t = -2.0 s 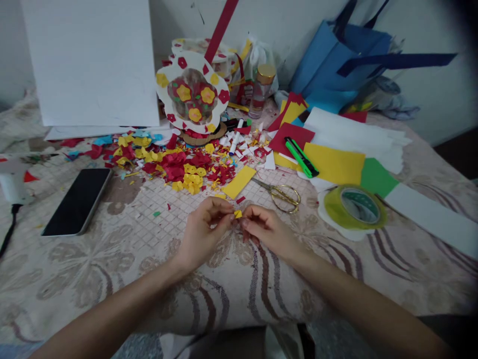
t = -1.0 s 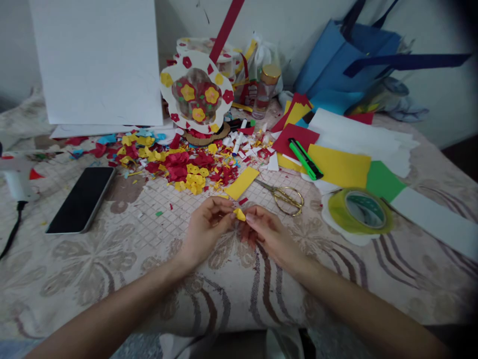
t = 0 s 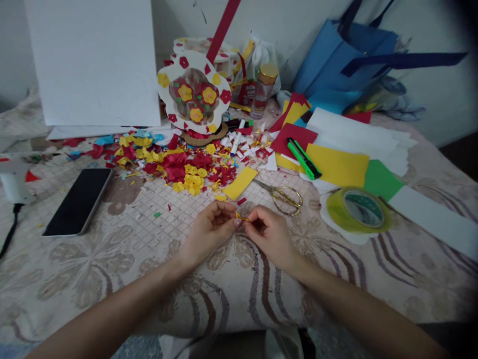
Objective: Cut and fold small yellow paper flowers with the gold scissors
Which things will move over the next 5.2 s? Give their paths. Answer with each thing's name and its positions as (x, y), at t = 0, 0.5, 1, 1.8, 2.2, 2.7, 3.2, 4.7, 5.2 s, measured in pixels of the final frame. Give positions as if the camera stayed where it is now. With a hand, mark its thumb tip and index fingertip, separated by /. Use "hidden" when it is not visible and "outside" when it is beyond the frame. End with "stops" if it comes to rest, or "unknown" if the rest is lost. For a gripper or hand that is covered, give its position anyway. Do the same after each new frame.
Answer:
small yellow paper flower: (239, 216) (242, 220) (242, 223) (232, 209) (183, 186) hidden hidden hidden hidden
yellow paper strip: (240, 182) (240, 182) (240, 182) (240, 182) (240, 182) (235, 188) (242, 190) (258, 208) (257, 208)
left hand: (242, 222)/(235, 211) (240, 222)/(236, 213) (240, 229)/(238, 216) (230, 209)/(224, 200) (197, 179)/(194, 168) (240, 230)/(243, 231) (240, 229)/(243, 232) (243, 223)/(234, 210) (243, 223)/(235, 213)
right hand: (245, 223)/(249, 228) (245, 216)/(247, 223) (246, 216)/(247, 225) (248, 210)/(247, 222) (251, 210)/(248, 212) (243, 192)/(238, 191) (248, 197)/(244, 198) (245, 215)/(243, 217) (240, 220)/(240, 220)

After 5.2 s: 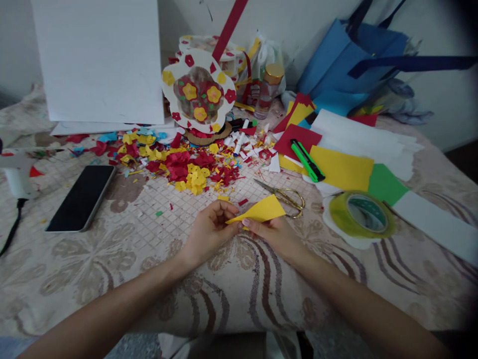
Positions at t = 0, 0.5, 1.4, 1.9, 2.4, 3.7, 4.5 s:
left hand: (245, 224)/(238, 214) (246, 222)/(238, 223) (246, 222)/(240, 225) (244, 219)/(238, 222) (243, 219)/(238, 220) (242, 218)/(237, 225) (247, 222)/(240, 224)
right hand: (243, 221)/(242, 221) (248, 213)/(248, 219) (245, 218)/(245, 219) (249, 213)/(251, 220) (250, 213)/(248, 216) (244, 220)/(245, 229) (245, 219)/(249, 227)

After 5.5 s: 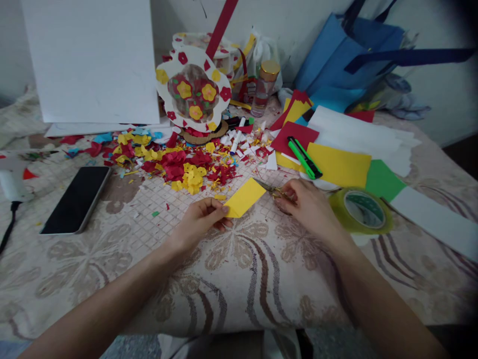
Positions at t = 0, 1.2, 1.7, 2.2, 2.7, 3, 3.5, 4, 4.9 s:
yellow paper strip: (244, 198) (233, 180) (241, 188) (243, 192) (241, 189) (239, 190) (240, 234) stops
gold scissors: (278, 193) hidden (250, 231) stops
left hand: (231, 209)/(224, 212) (218, 196)/(212, 200) (224, 202)/(217, 205) (225, 203)/(217, 208) (223, 202)/(217, 206) (223, 201)/(217, 206) (223, 203)/(218, 208) (227, 206)/(217, 210) (228, 207)/(218, 210)

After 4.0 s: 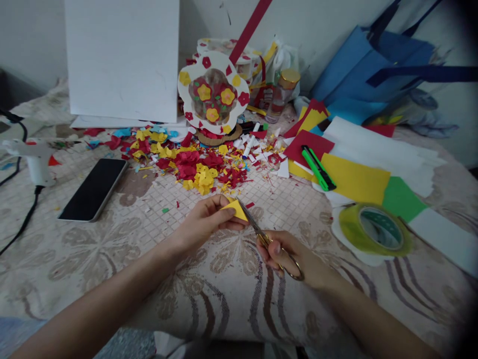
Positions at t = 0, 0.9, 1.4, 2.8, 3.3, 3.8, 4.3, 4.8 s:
gold scissors: (262, 236) (261, 236) (294, 198) stops
small folded yellow paper piece: (237, 210) (237, 212) (240, 212) (254, 230) (249, 225) stops
left hand: (240, 210)/(228, 213) (241, 211)/(230, 213) (242, 212)/(235, 217) (251, 241)/(254, 224) (245, 235)/(250, 225) (253, 239)/(251, 227) (251, 231)/(248, 229) (253, 230)/(244, 230)
right hand: (271, 243)/(269, 261) (262, 242)/(268, 259) (291, 206)/(297, 207) (267, 228)/(260, 229) (268, 228)/(256, 224) (265, 229)/(261, 226) (258, 230)/(262, 232) (255, 230)/(261, 233)

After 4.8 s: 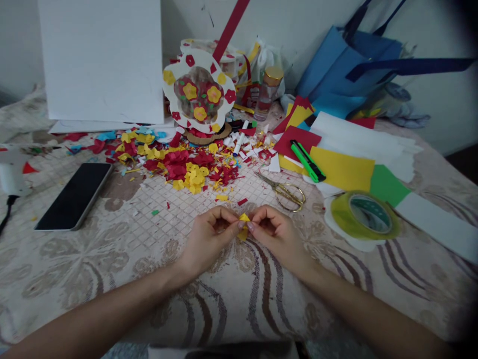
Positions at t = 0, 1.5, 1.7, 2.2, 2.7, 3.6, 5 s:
left hand: (246, 225)/(237, 226) (244, 224)/(237, 214) (244, 224)/(236, 213) (246, 225)/(237, 213) (246, 222)/(247, 231) (246, 227)/(242, 233) (228, 217)/(229, 213)
right hand: (248, 224)/(255, 227) (247, 224)/(251, 233) (246, 227)/(250, 235) (249, 226)/(252, 229) (252, 221)/(257, 228) (248, 225)/(250, 228) (248, 218)/(247, 221)

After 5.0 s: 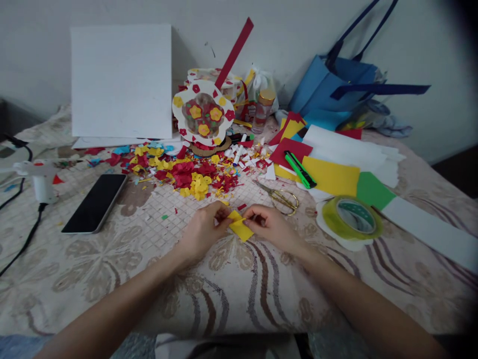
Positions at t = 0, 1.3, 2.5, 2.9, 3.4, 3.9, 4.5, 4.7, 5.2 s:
small folded yellow paper piece: (235, 219) (245, 214) (240, 218) (240, 220) (243, 223) (244, 221) (240, 216) stops
left hand: (229, 220)/(230, 216) (243, 213)/(239, 220) (246, 221)/(244, 228) (242, 214)/(244, 227) (245, 219)/(245, 232) (243, 214)/(240, 224) (244, 220)/(241, 224) stops
right hand: (247, 221)/(246, 223) (249, 213)/(247, 214) (249, 220)/(245, 218) (251, 221)/(241, 223) (246, 220)/(250, 224) (245, 215)/(248, 222) (248, 222)/(243, 210) (251, 217)/(248, 212) (253, 219)/(244, 219)

